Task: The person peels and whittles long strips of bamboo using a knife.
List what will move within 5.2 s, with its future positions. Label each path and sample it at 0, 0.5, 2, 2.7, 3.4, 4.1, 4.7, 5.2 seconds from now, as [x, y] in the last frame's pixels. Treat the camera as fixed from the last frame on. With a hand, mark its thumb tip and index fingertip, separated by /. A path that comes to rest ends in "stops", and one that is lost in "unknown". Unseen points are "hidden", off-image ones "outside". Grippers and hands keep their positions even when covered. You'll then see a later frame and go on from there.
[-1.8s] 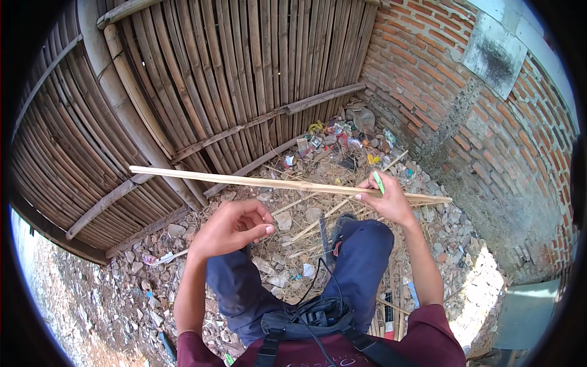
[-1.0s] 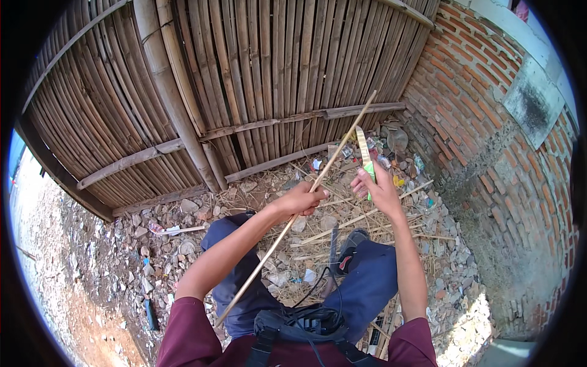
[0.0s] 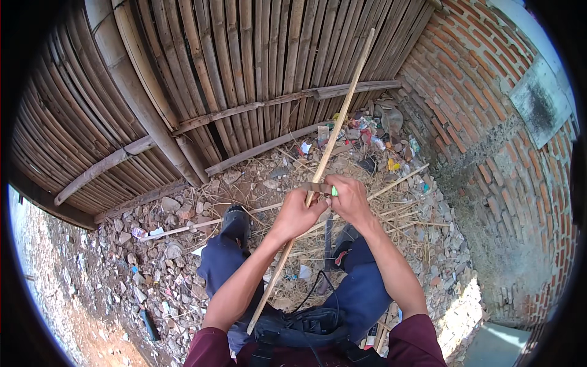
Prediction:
long bamboo strip: [313, 188] [318, 187] [324, 225] [319, 218] [330, 210] [316, 210] [301, 216] [300, 235]
green-handled knife: [327, 190] [330, 188] [399, 155] [391, 160] [359, 186] [338, 188] [327, 182] [370, 169]
left hand: [329, 201]/[315, 205] [323, 206]/[313, 207] [286, 289]/[275, 285] [305, 236]/[300, 255] [336, 207]/[338, 214] [322, 211]/[314, 216] [302, 225]/[293, 229] [290, 262]/[284, 265]
right hand: [331, 190]/[329, 184] [333, 191]/[327, 182] [394, 155]/[391, 157] [376, 153]/[361, 151] [363, 188]/[357, 185] [346, 191]/[345, 193] [336, 185]/[337, 186] [372, 175]/[372, 174]

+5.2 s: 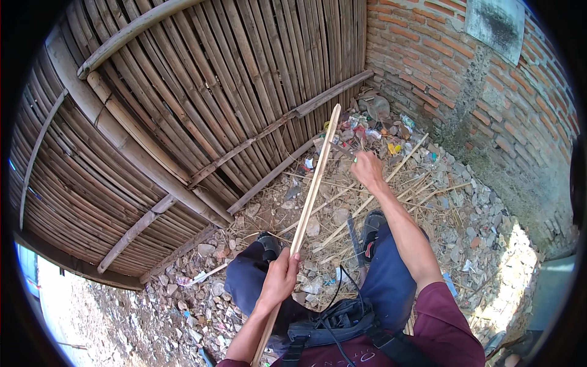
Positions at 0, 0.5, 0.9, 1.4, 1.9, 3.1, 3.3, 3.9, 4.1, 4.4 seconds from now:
long bamboo strip: [301, 231] [300, 225] [302, 221] [305, 232] [304, 227] [294, 222] [292, 224] [292, 216] stops
green-handled knife: [354, 159] [323, 197] [328, 181] [350, 163] [323, 193] [306, 209] [303, 214] [302, 223] [312, 204] [305, 222]
left hand: [298, 255]/[296, 260] [301, 236]/[305, 246] [303, 239]/[304, 253] [299, 262]/[302, 275] [303, 237]/[304, 254] [296, 228]/[297, 246] [298, 232]/[297, 248] [307, 238]/[302, 237] [309, 242]/[301, 238] [305, 242]/[297, 242]
right hand: [357, 163]/[358, 162] [330, 197]/[325, 196] [337, 181]/[334, 181] [355, 166]/[350, 160] [328, 197]/[324, 189] [316, 219]/[309, 210] [314, 224]/[306, 217] [315, 231]/[306, 226] [322, 215]/[314, 209] [321, 229]/[310, 223]

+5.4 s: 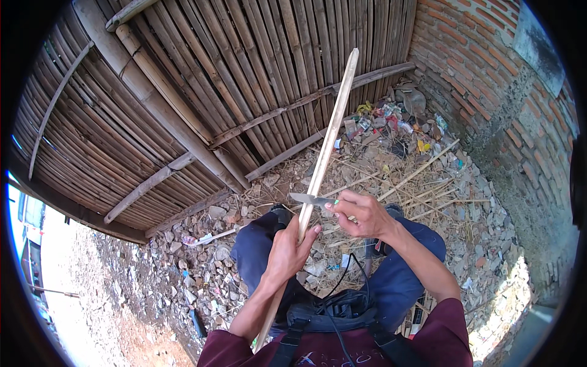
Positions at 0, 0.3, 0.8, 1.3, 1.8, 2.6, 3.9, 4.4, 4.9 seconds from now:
long bamboo strip: [310, 197] [312, 210] [312, 203] [313, 206] [311, 206] [320, 207] [317, 219] [318, 235] [303, 217]
green-handled knife: [328, 202] [371, 167] [331, 209] [338, 201] [393, 161] [327, 220] [357, 171] [425, 136] [399, 150]
left hand: [319, 229]/[307, 228] [316, 246]/[307, 243] [319, 237]/[312, 228] [316, 241]/[308, 235] [298, 254]/[294, 251] [311, 242]/[307, 244] [299, 264]/[293, 266] [293, 281]/[288, 283] [293, 247]/[296, 256]
right hand: [344, 209]/[335, 203] [374, 178]/[369, 168] [342, 221]/[330, 215] [349, 216]/[337, 209] [394, 165]/[391, 157] [340, 232]/[327, 225] [364, 189]/[356, 183] [426, 142]/[424, 137] [401, 156]/[401, 149]

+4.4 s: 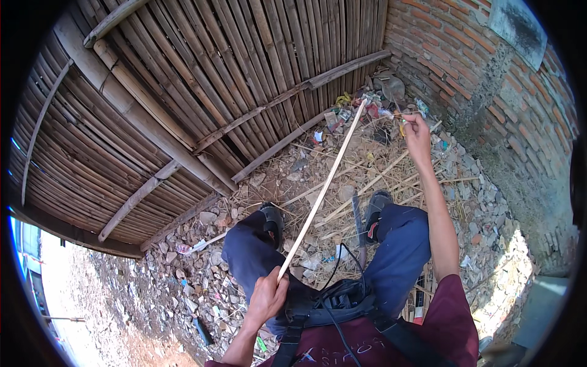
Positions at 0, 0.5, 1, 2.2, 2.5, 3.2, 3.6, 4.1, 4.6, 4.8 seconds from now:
long bamboo strip: [305, 228] [289, 211] [301, 195] [306, 195] [303, 196] [286, 219] [306, 207] [306, 205] [301, 213] [303, 213]
green-handled knife: [402, 119] [376, 134] [320, 200] [328, 204] [324, 206] [346, 168] [320, 220] [329, 204] [352, 167] [355, 168]
left hand: [286, 275]/[282, 279] [282, 241]/[286, 250] [298, 235]/[296, 240] [302, 245]/[296, 247] [298, 248]/[290, 249] [282, 268]/[278, 274] [296, 262]/[293, 269] [296, 260]/[293, 266] [290, 268]/[286, 274] [290, 271]/[286, 277]
right hand: [404, 124]/[401, 120] [379, 140]/[378, 133] [332, 213]/[319, 208] [341, 215]/[325, 211] [338, 217]/[322, 212] [359, 179]/[351, 169] [336, 231]/[318, 227] [347, 214]/[328, 209] [358, 180]/[349, 172] [364, 180]/[354, 172]

